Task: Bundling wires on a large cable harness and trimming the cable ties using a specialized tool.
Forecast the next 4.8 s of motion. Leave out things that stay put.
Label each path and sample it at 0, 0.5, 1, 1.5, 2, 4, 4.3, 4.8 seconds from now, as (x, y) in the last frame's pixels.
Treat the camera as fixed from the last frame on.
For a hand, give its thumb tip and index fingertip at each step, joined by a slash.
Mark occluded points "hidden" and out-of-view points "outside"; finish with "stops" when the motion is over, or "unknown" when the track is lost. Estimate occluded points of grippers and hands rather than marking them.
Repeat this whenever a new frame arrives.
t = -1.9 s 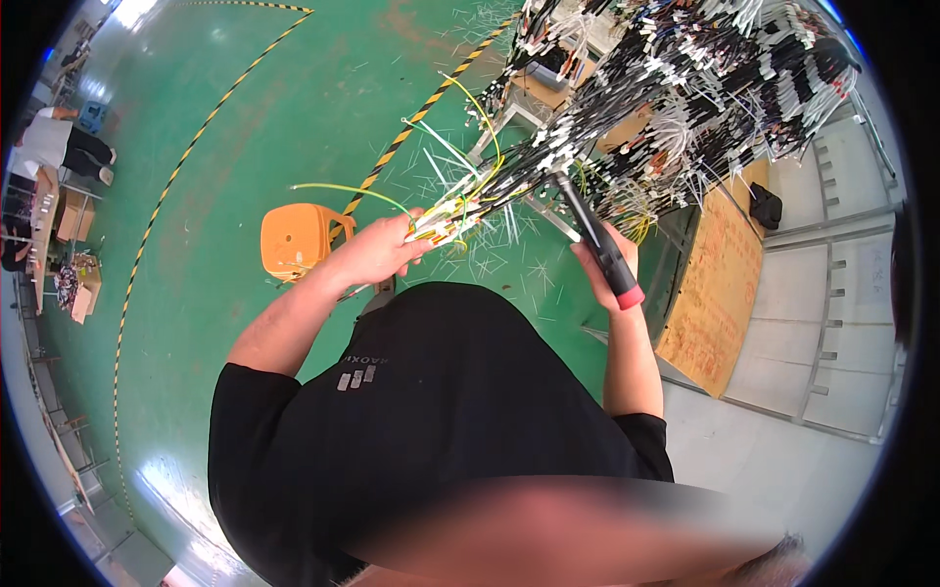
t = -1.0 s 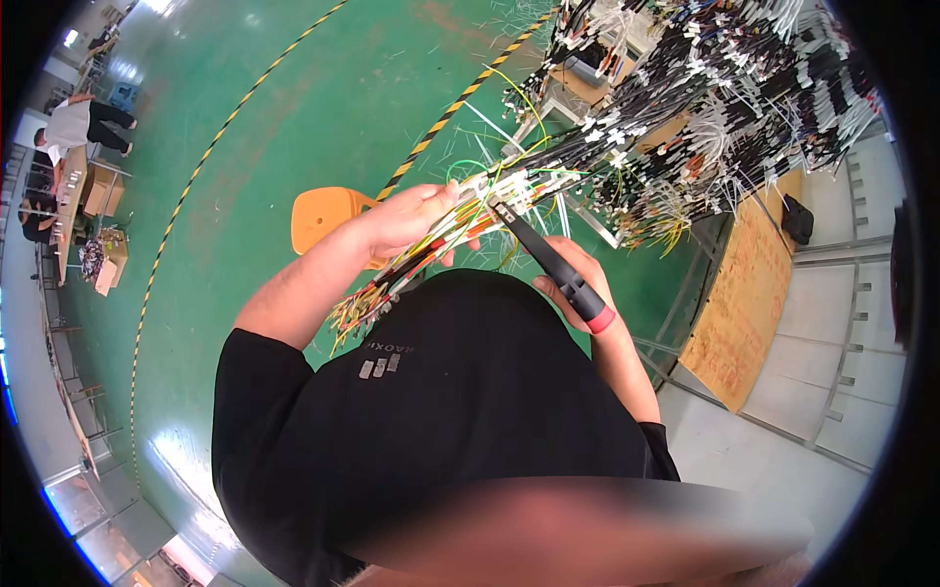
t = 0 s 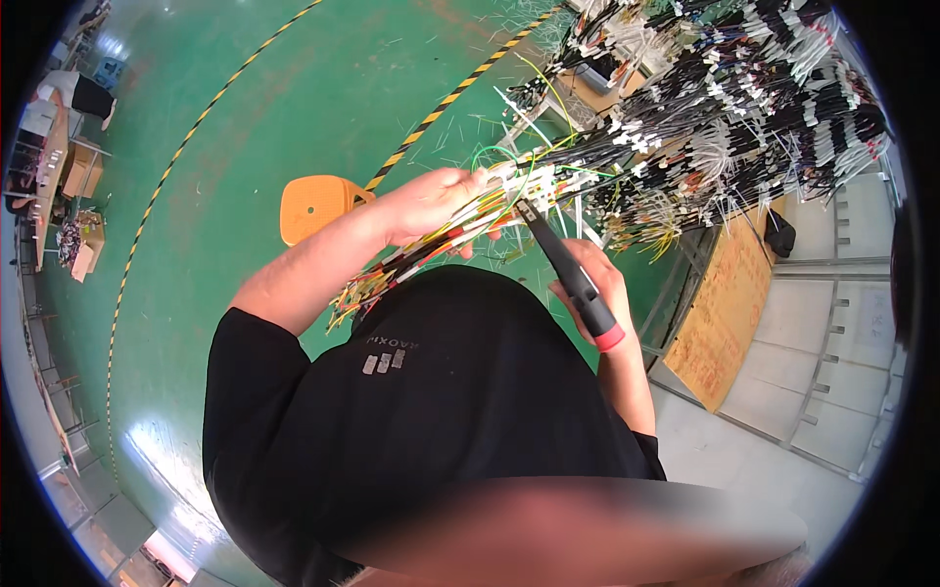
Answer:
black cable tie gun with red cap: (573, 279) (576, 260) (571, 266) (596, 262) (567, 268) (610, 269) (589, 284) (580, 256)
bundle of black and multicolored wire harnesses: (510, 189) (507, 183) (515, 187) (518, 188) (515, 185) (519, 167) (518, 173) (512, 176)
left hand: (487, 170)/(503, 205) (483, 170)/(494, 205) (490, 179)/(501, 203) (490, 177)/(508, 188) (490, 171)/(508, 190) (475, 198)/(472, 212) (479, 198)/(483, 207) (478, 233)/(480, 211)
right hand: (549, 285)/(558, 247) (546, 276)/(547, 243) (535, 281)/(533, 249) (564, 286)/(554, 242) (533, 284)/(535, 252) (581, 270)/(590, 251) (566, 293)/(570, 266) (554, 274)/(546, 233)

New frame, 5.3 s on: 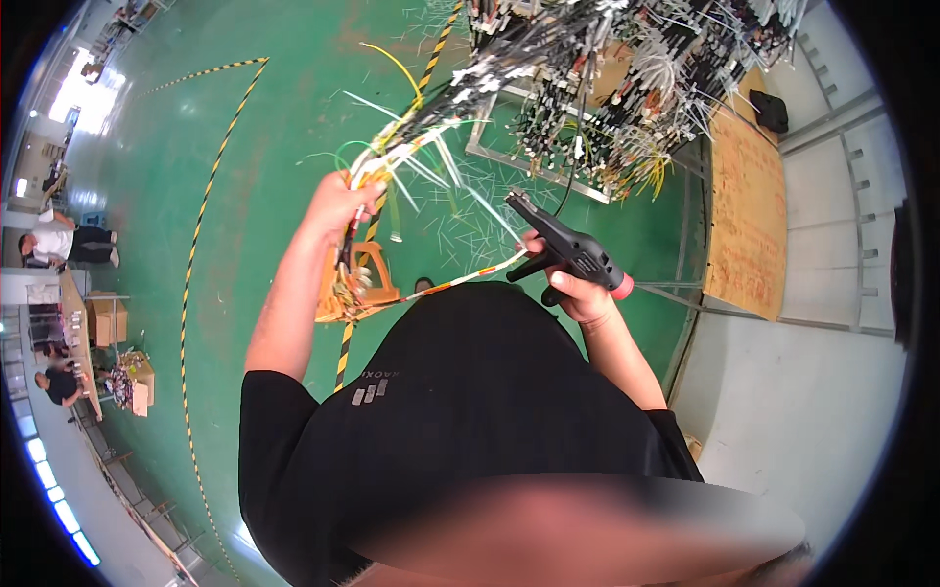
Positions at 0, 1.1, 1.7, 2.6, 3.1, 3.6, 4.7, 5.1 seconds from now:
black cable tie gun with red cap: (573, 252) (597, 244) (571, 225) (563, 258) (559, 273) (568, 276) (567, 229) (551, 232)
bundle of black and multicolored wire harnesses: (399, 138) (445, 179) (490, 211) (457, 173) (461, 178) (460, 174) (441, 175) (443, 174)
left hand: (383, 188)/(374, 187) (428, 234)/(438, 233) (473, 283)/(483, 261) (452, 248)/(442, 233) (456, 257)/(446, 241) (456, 248)/(448, 233) (399, 200)/(435, 209) (428, 225)/(423, 211)
right hand: (552, 280)/(533, 238) (582, 288)/(557, 250) (550, 261)/(530, 218) (541, 282)/(538, 255) (534, 287)/(536, 273) (548, 284)/(545, 256) (539, 249)/(535, 221) (525, 252)/(521, 228)

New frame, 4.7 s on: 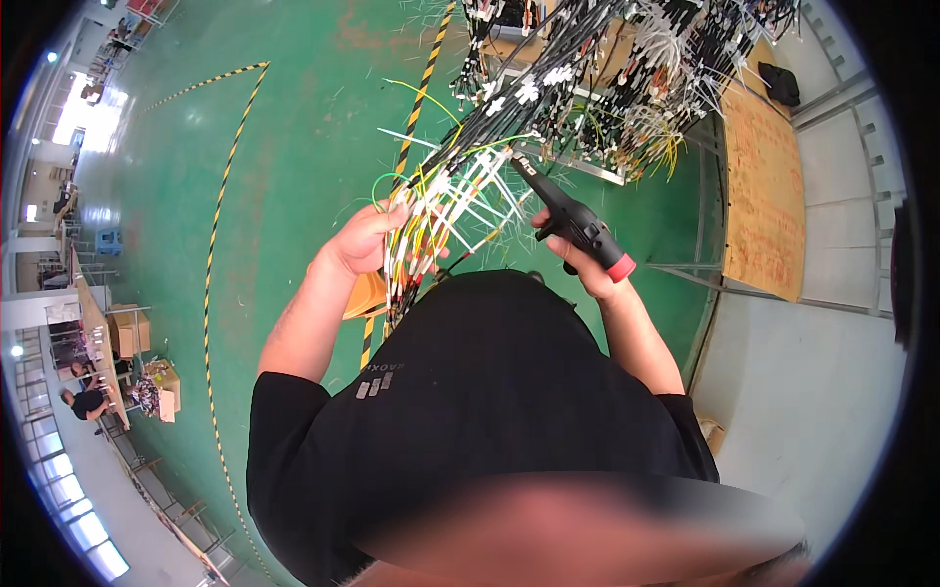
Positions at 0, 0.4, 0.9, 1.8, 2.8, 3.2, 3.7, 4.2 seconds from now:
black cable tie gun with red cap: (576, 222) (560, 224) (554, 225) (553, 225) (549, 213) (557, 233) (557, 228) (563, 227)
left hand: (403, 202)/(440, 208) (434, 225)/(429, 210) (426, 221)/(428, 217) (430, 223)/(436, 210) (418, 220)/(445, 201) (401, 217)/(437, 205) (409, 217)/(441, 212) (425, 226)/(449, 199)
right hand: (548, 243)/(543, 215) (535, 246)/(530, 221) (528, 244)/(519, 213) (527, 244)/(522, 216) (525, 230)/(524, 214) (536, 249)/(531, 211) stops

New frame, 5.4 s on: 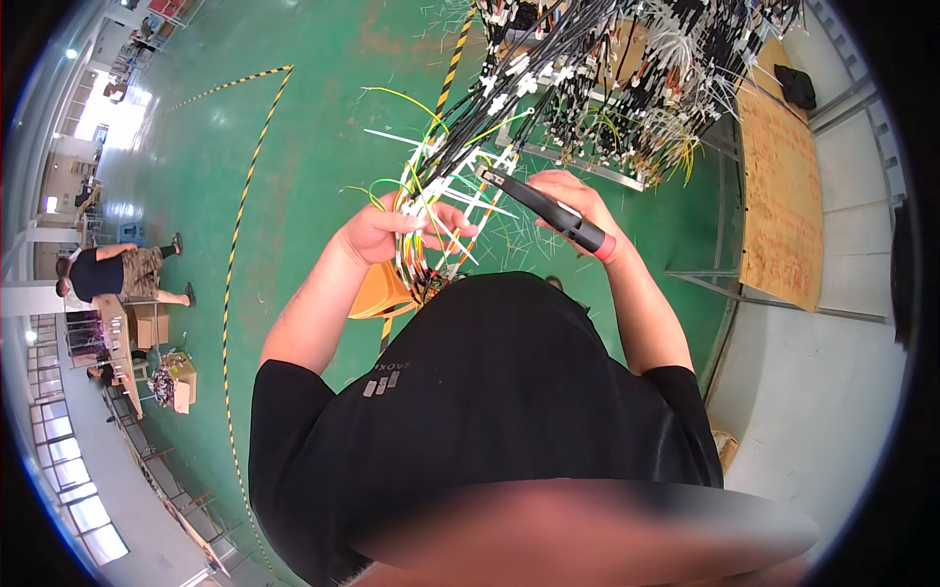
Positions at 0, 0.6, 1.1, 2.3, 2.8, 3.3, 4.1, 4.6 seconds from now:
black cable tie gun with red cap: (555, 214) (554, 234) (552, 229) (576, 163) (585, 171) (641, 216) (606, 231) (595, 242)
bundle of black and multicolored wire harnesses: (438, 169) (441, 175) (455, 180) (426, 158) (491, 189) (500, 193) (495, 180) (496, 181)
left hand: (417, 220)/(460, 193) (439, 232)/(459, 198) (447, 238)/(444, 235) (415, 217)/(424, 194) (485, 242)/(501, 232) (494, 246)/(505, 221) (495, 234)/(489, 226) (496, 234)/(490, 224)
right hand: (534, 226)/(528, 187) (526, 258)/(521, 226) (521, 244)/(517, 224) (556, 186)/(548, 162) (570, 196)/(565, 166) (611, 247)/(605, 210) (601, 262)/(586, 232) (597, 268)/(582, 241)

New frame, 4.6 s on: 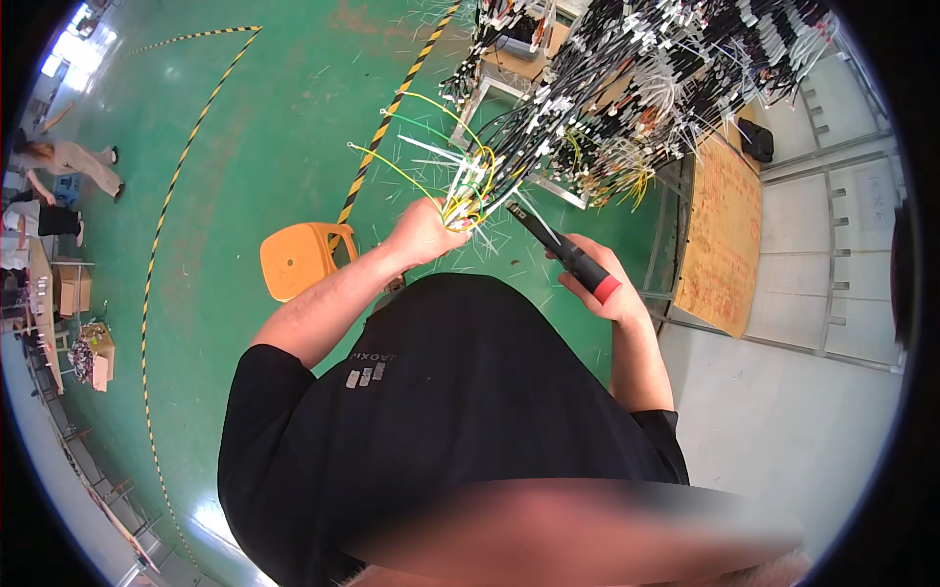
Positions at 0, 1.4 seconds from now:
bundle of black and multicolored wire harnesses: (476, 182) (436, 163)
left hand: (468, 234)/(461, 223) (435, 213)/(439, 188)
right hand: (567, 279)/(557, 253) (555, 261)/(557, 236)

